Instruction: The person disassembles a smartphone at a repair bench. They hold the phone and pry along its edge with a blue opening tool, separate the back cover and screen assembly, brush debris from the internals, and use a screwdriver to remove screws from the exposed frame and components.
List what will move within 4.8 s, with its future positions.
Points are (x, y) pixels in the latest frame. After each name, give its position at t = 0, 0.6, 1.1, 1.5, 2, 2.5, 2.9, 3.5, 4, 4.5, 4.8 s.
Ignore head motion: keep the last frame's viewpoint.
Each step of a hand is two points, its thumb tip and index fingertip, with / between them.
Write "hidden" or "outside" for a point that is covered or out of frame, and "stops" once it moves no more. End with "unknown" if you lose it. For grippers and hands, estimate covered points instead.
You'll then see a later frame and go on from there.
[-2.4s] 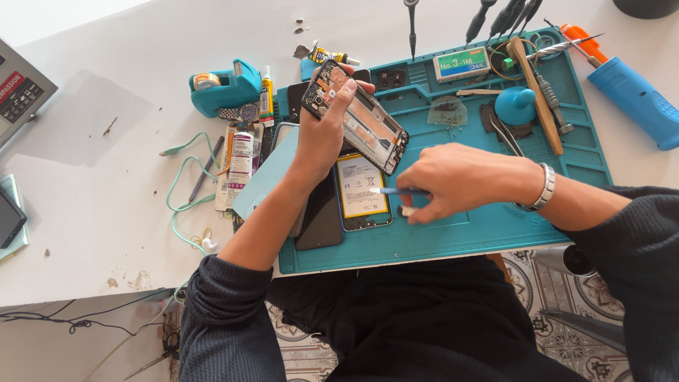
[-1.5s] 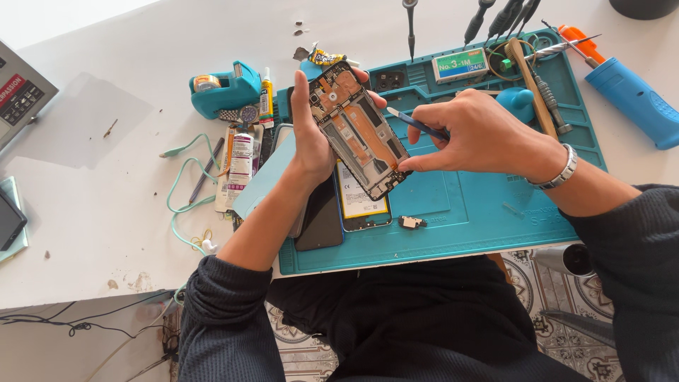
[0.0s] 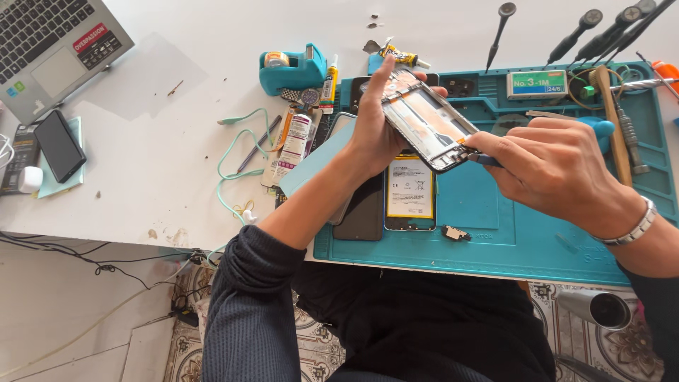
opened smartphone frame: (422, 120) (417, 124) (417, 117) (418, 115) (423, 115) (423, 115) (417, 109) (405, 106) (407, 119) (412, 131) (424, 140)
slim dark blue pry tool: (484, 159) (487, 152) (489, 155) (494, 147) (503, 143) (508, 141) (507, 143) (507, 147) (500, 145) (479, 149) (493, 143)
left hand: (385, 60)/(423, 77) (372, 60)/(413, 65) (415, 92)/(440, 79) (435, 117)/(435, 73) (435, 106)/(440, 83) (435, 108)/(438, 81) (433, 105)/(434, 67) (370, 66)/(403, 39) (380, 73)/(416, 65) (373, 79)/(434, 81) (408, 104)/(456, 107)
right hand: (484, 161)/(473, 139) (465, 164)/(469, 143) (469, 166)/(470, 144) (471, 155)/(480, 134) (484, 145)/(491, 123) (484, 149)/(489, 123) (481, 149)/(483, 126) (470, 156)/(479, 133) (467, 161)/(478, 118) (455, 179)/(464, 130) (464, 170)/(474, 103)

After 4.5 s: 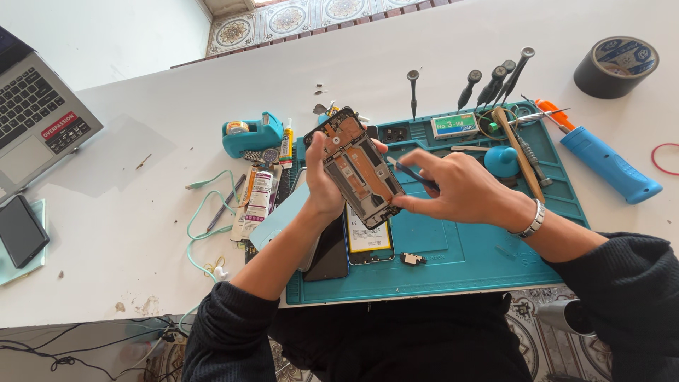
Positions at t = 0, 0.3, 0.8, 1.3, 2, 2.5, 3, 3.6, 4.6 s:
opened smartphone frame: (355, 168) (368, 175) (371, 177) (371, 180) (374, 181) (383, 193) (383, 191) (384, 192) (372, 179)
slim dark blue pry tool: (416, 176) (423, 169) (421, 171) (444, 152) (437, 154) (433, 143) (430, 143) (425, 145) (421, 178)
left hand: (315, 129)/(367, 126) (348, 147)/(390, 144) (357, 145)/(367, 136) (360, 153)/(389, 147) (323, 133)/(394, 143) (348, 142)/(413, 152) (344, 141)/(414, 148) (347, 140)/(413, 146) (328, 132)/(391, 137)
right hand: (401, 204)/(401, 162) (405, 195)/(401, 139) (405, 196)/(400, 148) (424, 148)/(427, 151) (434, 145)/(440, 154) (460, 133)/(454, 130) (457, 135)/(446, 133) (448, 134)/(440, 135) (431, 148)/(429, 166)

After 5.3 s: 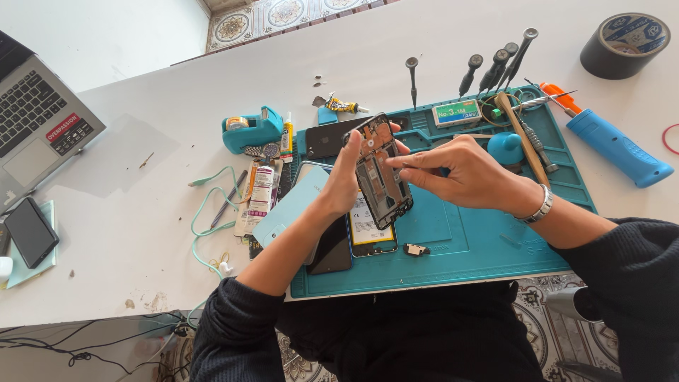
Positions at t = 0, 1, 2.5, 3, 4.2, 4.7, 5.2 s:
opened smartphone frame: (378, 171) (379, 173) (378, 171) (380, 171) (367, 163) (334, 140) (343, 146)
slim dark blue pry tool: (441, 170) (449, 183) (438, 116) (443, 111) (443, 123) (431, 129) (415, 142)
left hand: (353, 130)/(398, 130) (383, 160)/(399, 136) (382, 151)/(398, 134) (384, 150)/(398, 135) (364, 131)/(379, 125) (303, 106)/(327, 95) (302, 105)/(338, 104)
right hand: (406, 178)/(391, 163) (432, 140)/(452, 163) (435, 131)/(450, 130) (440, 126)/(453, 127) (431, 133)/(431, 127) (428, 137)/(423, 124) (411, 160)/(398, 144)

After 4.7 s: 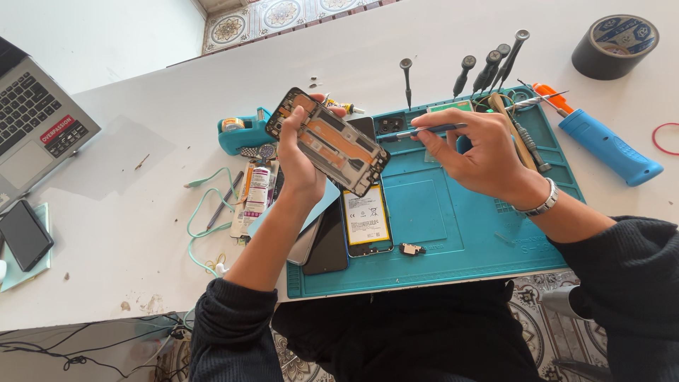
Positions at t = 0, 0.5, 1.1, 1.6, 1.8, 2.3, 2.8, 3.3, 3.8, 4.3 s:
opened smartphone frame: (329, 142) (338, 147) (356, 158) (368, 144) (374, 144) (364, 153) (364, 152) (365, 153) (363, 154) (353, 146)
slim dark blue pry tool: (424, 131) (409, 143) (427, 178) (451, 152) (447, 153) (430, 173) (430, 173) (429, 173) (428, 175) (449, 172)
left hand: (297, 108)/(321, 97) (296, 107)/(333, 106) (311, 114)/(324, 97) (349, 133)/(327, 112) (341, 128)/(332, 125) (331, 126)/(332, 125) (329, 128)/(332, 126) (342, 129)/(344, 119) (341, 136)/(348, 116) (323, 125)/(323, 118)
right hand: (421, 139)/(416, 125) (405, 161)/(392, 145) (402, 193)/(396, 179) (431, 150)/(438, 142) (423, 154)/(428, 149) (412, 183)/(401, 178) (415, 182)/(400, 181) (416, 184)/(398, 184) (415, 186)/(396, 188) (414, 176)/(417, 163)

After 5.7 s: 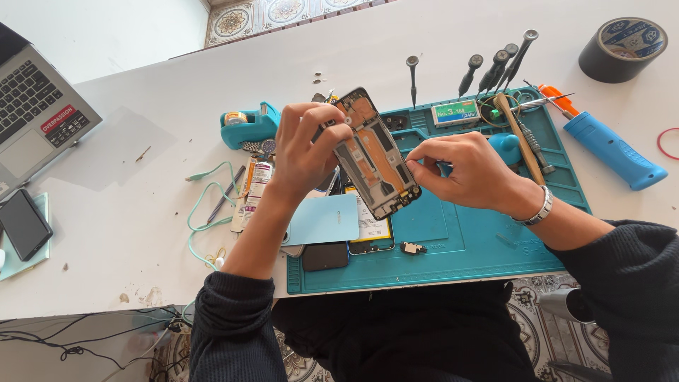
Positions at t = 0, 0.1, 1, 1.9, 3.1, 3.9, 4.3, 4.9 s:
opened smartphone frame: (373, 154) (377, 158) (362, 172) (362, 172) (374, 172) (378, 180) (382, 183) (384, 188)
slim dark blue pry tool: (442, 166) (443, 166) (463, 121) (449, 113) (417, 191) (414, 200) (414, 200) hidden
left hand: (351, 134)/(344, 132) (353, 138)/(349, 137) (366, 145)/(382, 128) (365, 147)/(376, 125) (373, 151)/(365, 151) (371, 148)/(376, 155) (362, 145)/(375, 154) (355, 149)/(375, 134)
right hand: (416, 168)/(412, 165) (416, 168)/(412, 164) (519, 108)/(463, 123) (490, 90)/(445, 116) (411, 207)/(404, 174) (470, 119)/(489, 107) (496, 100)/(518, 109) (510, 137)/(527, 127)

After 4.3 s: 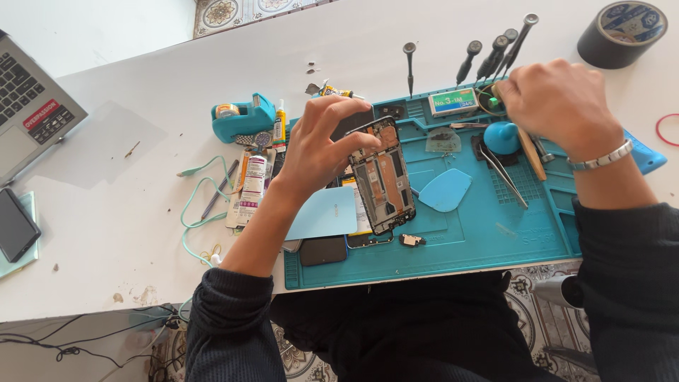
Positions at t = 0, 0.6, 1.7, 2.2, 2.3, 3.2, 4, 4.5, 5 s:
opened smartphone frame: (381, 176) (383, 181) (386, 188) (386, 188) (386, 189) (398, 196) (406, 197) (407, 196) (419, 191)
gray precision screwdriver: (539, 146) (538, 124) (464, 127) (464, 127) (464, 126) (468, 126) (469, 122) (472, 125) (463, 128)
left hand: (360, 137)/(374, 146) (353, 141)/(374, 126) (372, 149)/(381, 141) (373, 148)/(382, 140) (371, 149)/(382, 139) (383, 160)/(390, 153) (380, 162)/(387, 154) (384, 165)/(390, 153) (384, 156)/(395, 134)
right hand: (496, 89)/(518, 98) (510, 127)/(526, 117) (436, 145)/(424, 127) (433, 145)/(424, 127) (433, 143)/(425, 127) (435, 139)/(447, 135) (435, 154)/(441, 118) (431, 156)/(436, 138) (423, 152)/(425, 137)

